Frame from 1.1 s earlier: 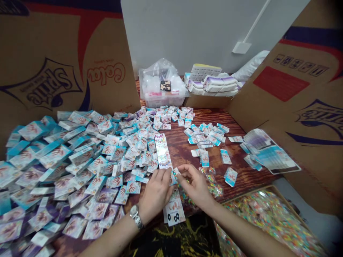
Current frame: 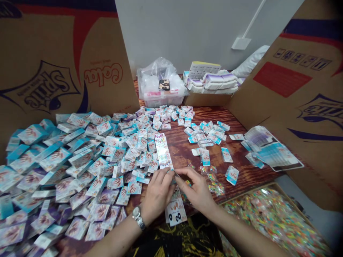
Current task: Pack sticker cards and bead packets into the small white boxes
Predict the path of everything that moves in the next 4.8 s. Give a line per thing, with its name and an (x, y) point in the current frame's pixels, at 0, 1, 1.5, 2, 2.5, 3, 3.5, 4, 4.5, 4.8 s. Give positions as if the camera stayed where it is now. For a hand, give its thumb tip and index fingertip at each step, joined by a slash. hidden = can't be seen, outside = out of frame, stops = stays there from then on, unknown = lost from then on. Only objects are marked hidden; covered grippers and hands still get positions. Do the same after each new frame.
sticker card strip: (167, 166) (167, 166) (167, 166) (164, 188) (166, 179) (172, 179) (219, 159) (205, 173) (192, 169) (194, 168)
small white and blue box with open flap: (205, 157) (205, 157) (205, 157) (205, 157) (205, 157) (205, 157) (205, 157) (210, 151) (176, 153) (169, 167)
left hand: (172, 183)/(176, 174) (157, 165)/(154, 148) (152, 166)/(149, 151) (164, 169)/(168, 169) (171, 185)/(173, 179) (175, 182)/(178, 186) (203, 160)/(213, 155) (205, 152)/(208, 147) (178, 158)/(180, 156) (168, 166)/(169, 168)
right hand: (178, 177)/(175, 173) (176, 167)/(171, 158) (167, 173)/(161, 166) (182, 217)/(167, 218) (178, 184)/(166, 178) (177, 181)/(172, 174) (223, 161)/(220, 163) (207, 171)/(205, 173) (194, 168)/(194, 168) (196, 167)/(194, 166)

